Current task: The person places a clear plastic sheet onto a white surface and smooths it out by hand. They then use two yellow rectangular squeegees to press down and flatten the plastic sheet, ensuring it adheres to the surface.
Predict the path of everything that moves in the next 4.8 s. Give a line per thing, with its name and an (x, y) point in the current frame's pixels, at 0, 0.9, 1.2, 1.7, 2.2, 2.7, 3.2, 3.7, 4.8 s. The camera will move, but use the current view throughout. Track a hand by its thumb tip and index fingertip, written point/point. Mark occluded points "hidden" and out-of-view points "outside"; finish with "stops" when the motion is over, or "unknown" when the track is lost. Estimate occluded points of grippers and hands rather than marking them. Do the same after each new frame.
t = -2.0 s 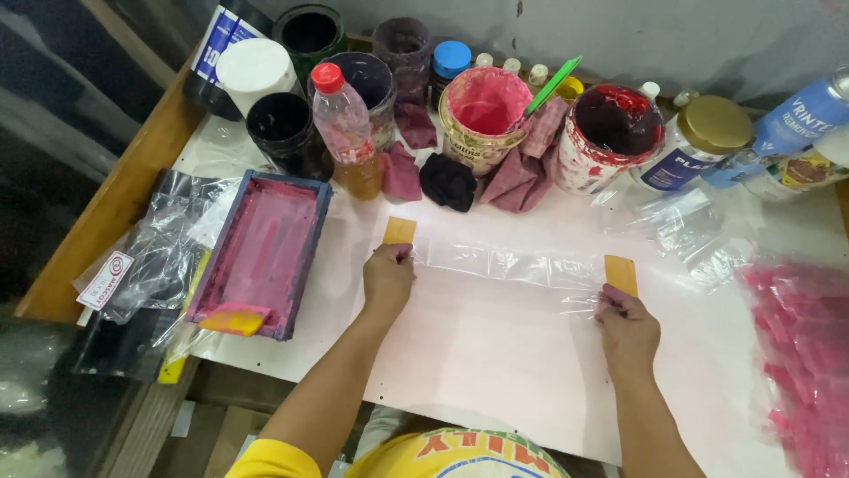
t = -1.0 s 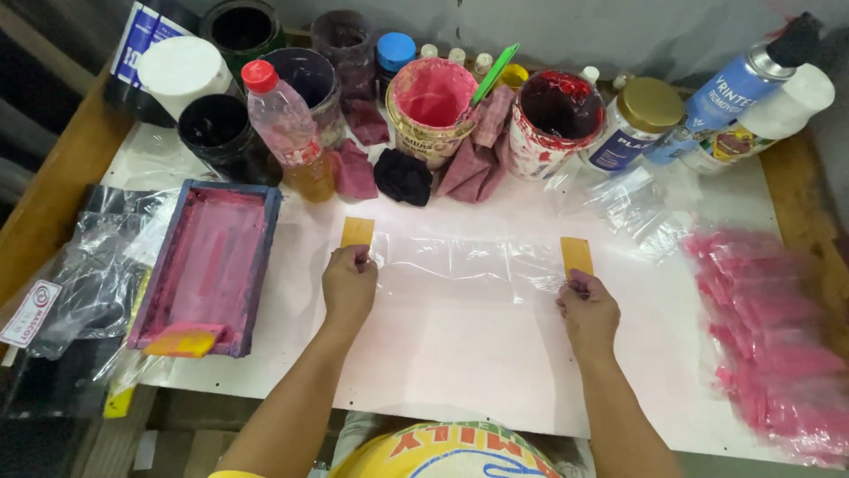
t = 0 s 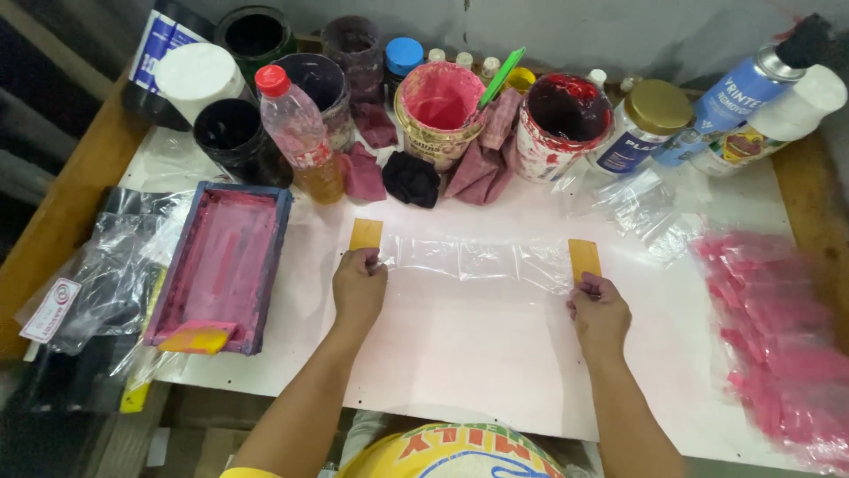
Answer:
left hand: (382, 268)/(378, 255) (375, 266)/(365, 251) (377, 266)/(357, 245) (471, 299)/(459, 270) (439, 288)/(424, 260) (428, 289)/(417, 258) (426, 317)/(393, 276) (455, 319)/(428, 276) (436, 283)/(422, 250)
right hand: (575, 295)/(582, 279) (576, 296)/(582, 282) (584, 305)/(589, 293) (491, 284)/(493, 261) (481, 293)/(495, 269) (477, 294)/(491, 271) (478, 293)/(492, 270) (474, 298)/(484, 272) (513, 281)/(538, 256)

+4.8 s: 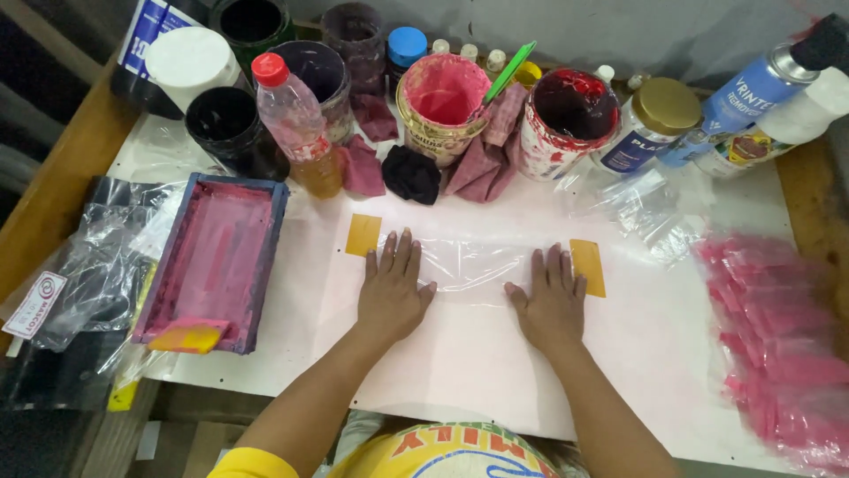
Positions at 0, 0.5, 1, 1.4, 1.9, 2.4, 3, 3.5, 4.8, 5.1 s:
left hand: (432, 282)/(418, 247) (439, 284)/(425, 247) (550, 323)/(551, 289) (521, 297)/(503, 250) (549, 331)/(532, 284) (563, 313)/(565, 283) (575, 311)/(576, 278) (563, 297)/(540, 246) (499, 309)/(483, 260) (458, 273)/(427, 235)
right hand: (510, 280)/(536, 255) (493, 317)/(504, 277) (558, 316)/(570, 289) (562, 318)/(572, 288) (559, 314)/(568, 290) (562, 320)/(569, 291) (564, 320)/(568, 286) (561, 319)/(570, 291) (566, 314)/(574, 285) (565, 315)/(574, 285)

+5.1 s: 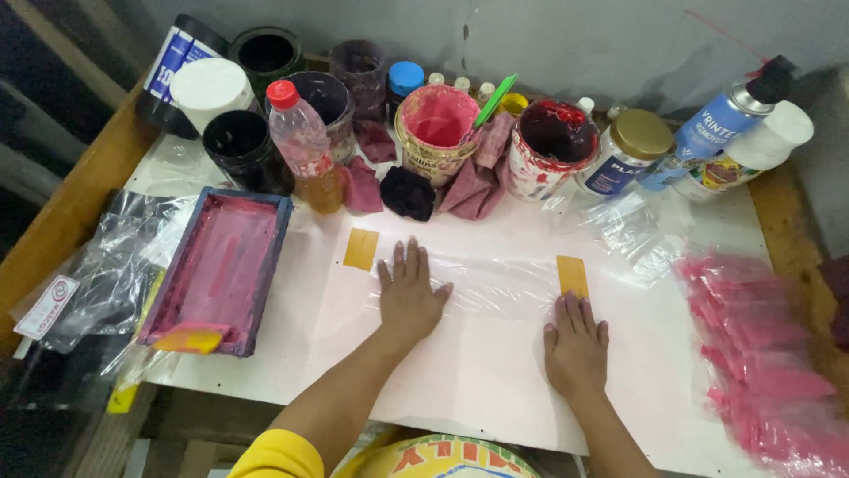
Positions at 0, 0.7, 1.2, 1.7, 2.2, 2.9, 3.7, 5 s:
left hand: (449, 284)/(421, 248) (539, 312)/(539, 280) (547, 322)/(542, 280) (458, 283)/(441, 242) (488, 339)/(481, 292) (501, 343)/(476, 288) (421, 299)/(382, 258) (424, 279)/(400, 236)
right hand: (552, 326)/(561, 298) (550, 331)/(557, 303) (555, 335)/(553, 316) stops

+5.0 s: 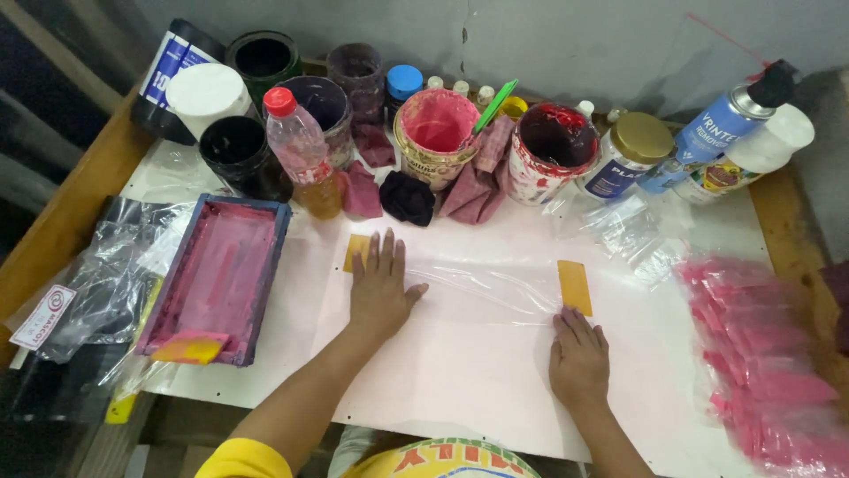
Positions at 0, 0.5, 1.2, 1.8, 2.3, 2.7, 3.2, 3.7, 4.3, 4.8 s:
left hand: (424, 285)/(399, 242) (429, 292)/(402, 259) (426, 290)/(401, 257) (369, 278)/(372, 288) (359, 282)/(365, 268) (363, 281)/(366, 266) (352, 276)/(354, 248) (374, 270)/(362, 250) (378, 265)/(368, 263) (375, 263)/(369, 266)
right hand: (562, 338)/(556, 318) (444, 328)/(457, 295) (524, 294)/(552, 270) (586, 334)/(576, 337) (603, 332)/(597, 312) (589, 327)/(594, 310) (487, 319)/(490, 293) (401, 321)/(403, 288) (568, 289)/(579, 276) (563, 284)/(570, 287)

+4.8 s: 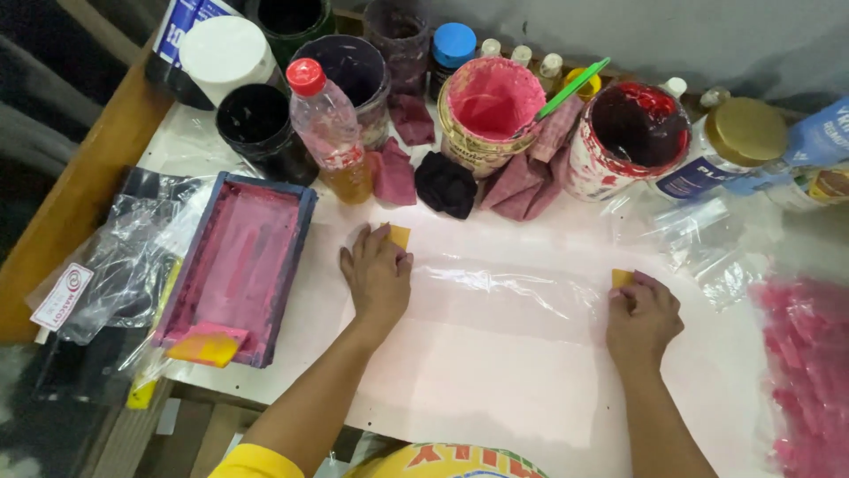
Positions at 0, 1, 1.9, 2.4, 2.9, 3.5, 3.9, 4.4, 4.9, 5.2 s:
left hand: (408, 257)/(401, 261) (404, 254)/(400, 258) (408, 253)/(405, 261) (411, 251)/(404, 252) (411, 245)/(401, 249) (400, 290)/(391, 272) stops
right hand: (615, 294)/(623, 296) (612, 288)/(613, 296) (631, 302)/(622, 307) (613, 298)/(621, 297) (620, 295)/(627, 295) (615, 330)/(631, 315) stops

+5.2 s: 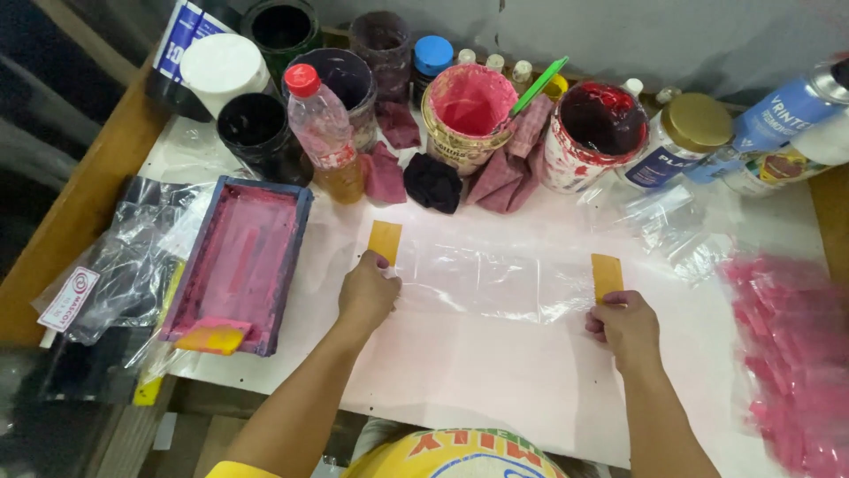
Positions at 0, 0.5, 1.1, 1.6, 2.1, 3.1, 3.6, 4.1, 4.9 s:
left hand: (394, 282)/(385, 268) (391, 281)/(384, 268) (411, 269)/(398, 247) (455, 287)/(433, 257) (443, 286)/(422, 254) (432, 299)/(404, 255) (390, 286)/(380, 311) (374, 294)/(386, 280) (397, 282)/(388, 303)
right hand: (594, 314)/(607, 303) (593, 315)/(602, 304) (586, 291)/(593, 277) (542, 297)/(564, 275) (542, 298)/(570, 273) (573, 323)/(609, 293) (628, 328)/(627, 366) (632, 343)/(618, 327) (628, 351)/(632, 322)

